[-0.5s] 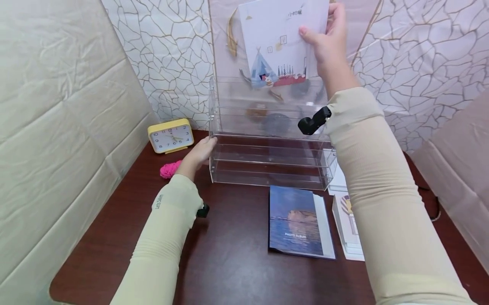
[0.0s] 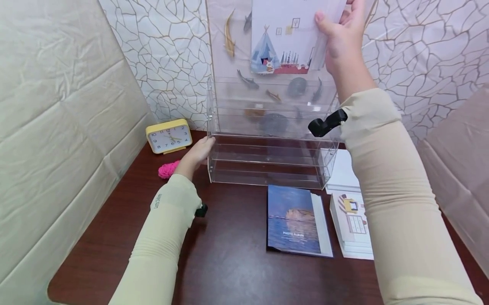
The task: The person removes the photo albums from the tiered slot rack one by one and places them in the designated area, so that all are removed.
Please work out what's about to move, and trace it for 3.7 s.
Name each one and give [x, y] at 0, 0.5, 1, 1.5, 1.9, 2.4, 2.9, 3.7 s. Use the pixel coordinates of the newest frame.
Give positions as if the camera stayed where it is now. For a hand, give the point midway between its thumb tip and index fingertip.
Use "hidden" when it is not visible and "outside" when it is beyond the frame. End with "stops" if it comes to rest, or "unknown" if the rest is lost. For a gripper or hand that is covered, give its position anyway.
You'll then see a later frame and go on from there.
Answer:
white photo album with blue teepee illustration: [289, 28] [281, 52] [262, 132] [245, 177] [239, 196] [227, 212] [225, 214] hidden
right hand: [330, 7] [320, 41] [294, 123] [275, 169] [266, 182] [255, 193] [254, 199] unknown

